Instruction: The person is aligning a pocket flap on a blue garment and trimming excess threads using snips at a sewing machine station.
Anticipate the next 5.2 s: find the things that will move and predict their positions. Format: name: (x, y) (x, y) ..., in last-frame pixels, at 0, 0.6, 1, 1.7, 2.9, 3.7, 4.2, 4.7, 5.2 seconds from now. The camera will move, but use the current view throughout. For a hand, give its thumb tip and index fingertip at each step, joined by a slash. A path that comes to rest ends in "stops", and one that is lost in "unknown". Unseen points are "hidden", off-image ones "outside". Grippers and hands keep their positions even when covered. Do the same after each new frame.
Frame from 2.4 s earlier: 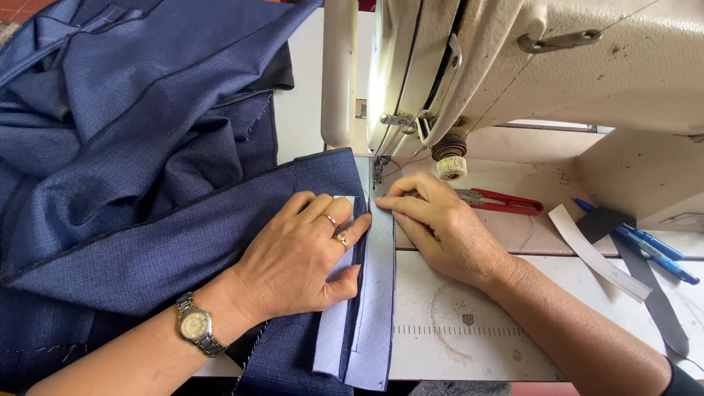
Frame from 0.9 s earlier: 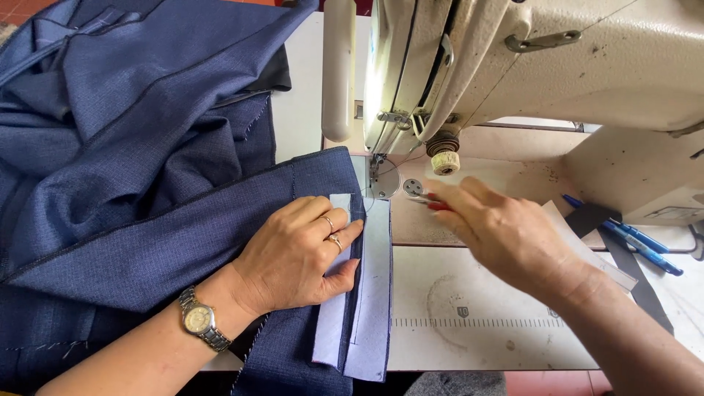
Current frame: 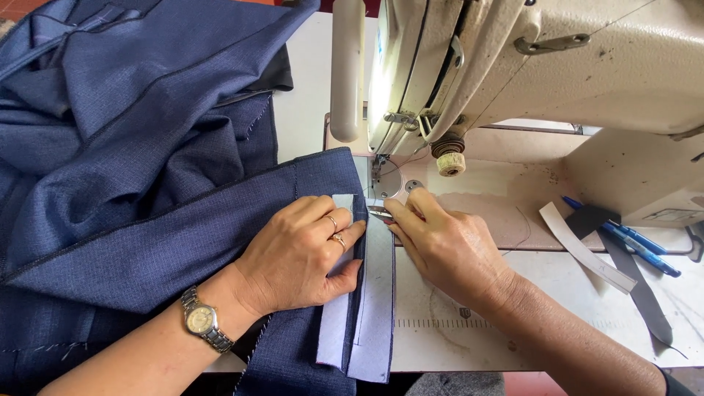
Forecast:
blue garment with light blue pocket strips: (181, 198) (184, 196) (172, 197) (196, 189) (199, 189) (204, 182) (212, 171) (215, 168) (219, 166)
red thread snips: (384, 215) (482, 192) (515, 197) stops
left hand: (357, 259)/(362, 227) (364, 205)/(361, 185) (317, 162)/(306, 164) (369, 255)/(367, 220) (366, 261)/(369, 211) (367, 260)/(375, 203) (377, 238)/(383, 187) (378, 232)/(382, 185) (377, 230)/(383, 188)
right hand: (391, 223)/(391, 205) (480, 202)/(484, 181) (403, 260)/(382, 251) (408, 228)/(391, 226) (410, 202)/(380, 183) (415, 202)/(389, 196) (408, 212)/(380, 202) (402, 215)/(374, 202) (409, 215)/(381, 202)

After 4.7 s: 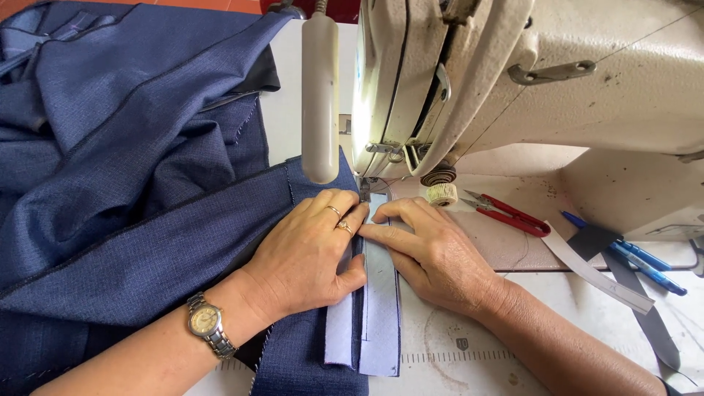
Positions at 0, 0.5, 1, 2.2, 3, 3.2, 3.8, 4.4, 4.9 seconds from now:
blue garment with light blue pocket strips: (181, 200) (186, 198) (185, 195) (182, 192) (170, 203) (176, 203) (175, 195) (178, 186) (190, 175)
left hand: (364, 260)/(367, 209) (363, 258)/(369, 212) (364, 253)/(369, 209) (400, 320)/(364, 236) (356, 228)/(349, 276) (386, 262)/(363, 302) (396, 268)/(368, 231) (364, 264)/(375, 218) (360, 246)/(372, 209)
right hand: (389, 243)/(359, 229) (397, 241)/(365, 229) (396, 238)/(368, 225) (406, 233)/(372, 222) (415, 261)/(393, 258) (426, 261)/(397, 247) (405, 267)/(378, 253) (404, 264)/(373, 253) (398, 252)/(370, 242)

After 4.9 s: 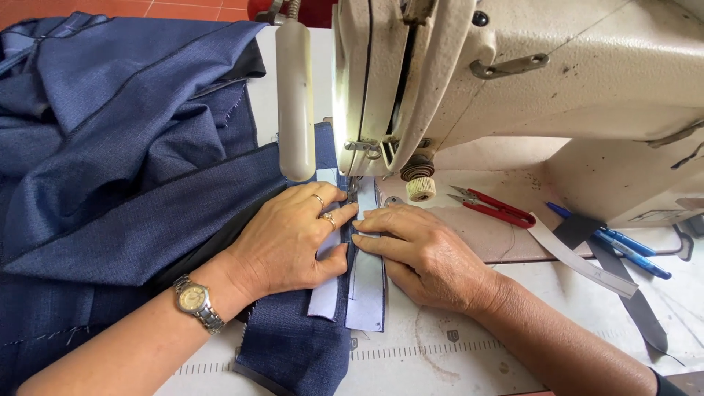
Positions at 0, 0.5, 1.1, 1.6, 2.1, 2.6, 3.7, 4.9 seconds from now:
left hand: (345, 245)/(356, 209) (343, 239)/(357, 219) (341, 229)/(353, 215) (330, 237)/(357, 216) (370, 302)/(349, 242) (350, 260)/(332, 259) (348, 233)/(336, 252) (349, 246)/(354, 210)
right hand: (381, 248)/(354, 240) (381, 245)/(354, 239) (390, 237)/(355, 226) (390, 239)/(356, 227) (391, 236)/(357, 222) (366, 283)/(356, 253) (373, 254)/(366, 248) (387, 255)/(353, 248)

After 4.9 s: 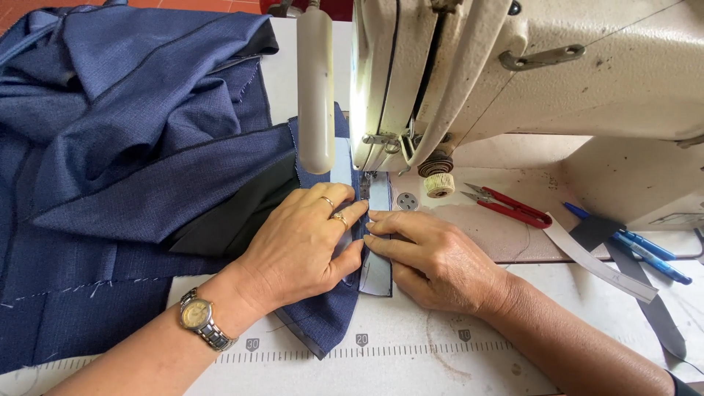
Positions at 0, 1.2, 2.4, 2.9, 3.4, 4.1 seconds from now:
blue garment with light blue pocket strips: (181, 171) (191, 160) (193, 154) (177, 167) (152, 167) (133, 182)
left hand: (362, 241)/(368, 204) (343, 233)/(366, 217) (356, 244)/(366, 215) (352, 238)/(352, 233) (115, 44)/(104, 45) (67, 204)/(51, 171)
right hand: (401, 250)/(366, 242) (398, 238)/(371, 233) (406, 221)/(369, 211) (369, 250)/(372, 217) (379, 228)/(370, 221) (381, 225)/(366, 214)

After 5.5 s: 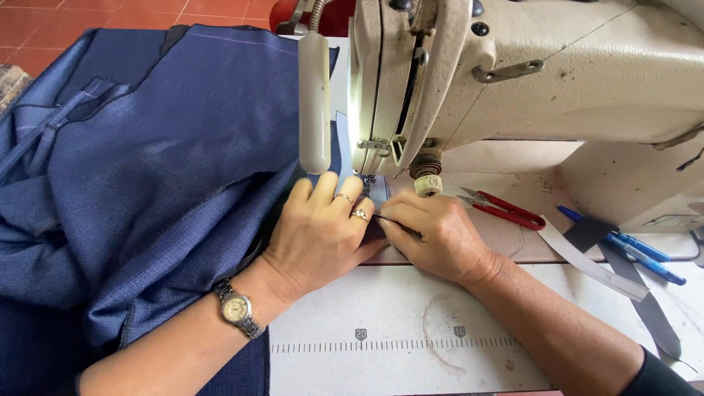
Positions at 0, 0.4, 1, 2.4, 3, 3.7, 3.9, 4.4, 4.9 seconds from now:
blue garment with light blue pocket strips: (171, 187) (180, 182) (189, 177) (188, 167) (193, 167) (186, 176) stops
left hand: (378, 228)/(359, 209) (355, 228)/(355, 223) (365, 197)/(352, 207) (359, 240)/(355, 223) (349, 238)/(353, 221) (346, 229)/(340, 240) (352, 231)/(343, 238) (357, 236)/(354, 232) (355, 230)/(352, 225)
right hand: (384, 219)/(381, 221) (379, 223)/(380, 228) (385, 218)/(385, 224) (390, 225)/(365, 226) (396, 219)/(366, 218) (391, 217)/(363, 218) (389, 216)/(362, 218) stops

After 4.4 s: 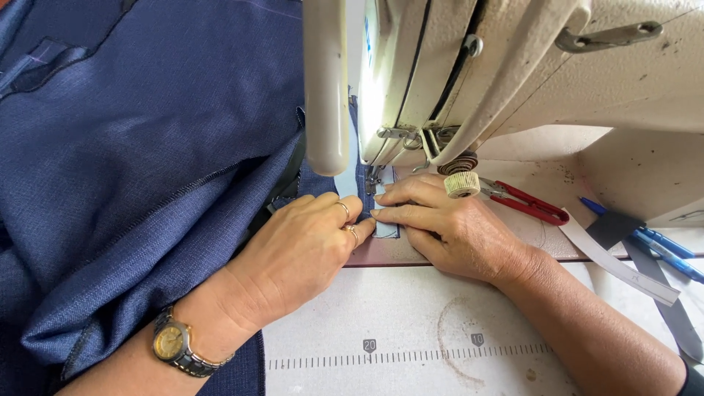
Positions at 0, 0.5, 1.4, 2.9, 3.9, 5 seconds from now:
blue garment with light blue pocket strips: (163, 171) (166, 167) (156, 162) (159, 170) (155, 162) (128, 180)
left hand: (370, 238)/(364, 231) (367, 231)/(362, 223) (355, 228)/(371, 214) (350, 219)/(364, 216) (352, 196)/(358, 200) (349, 186)/(349, 189)

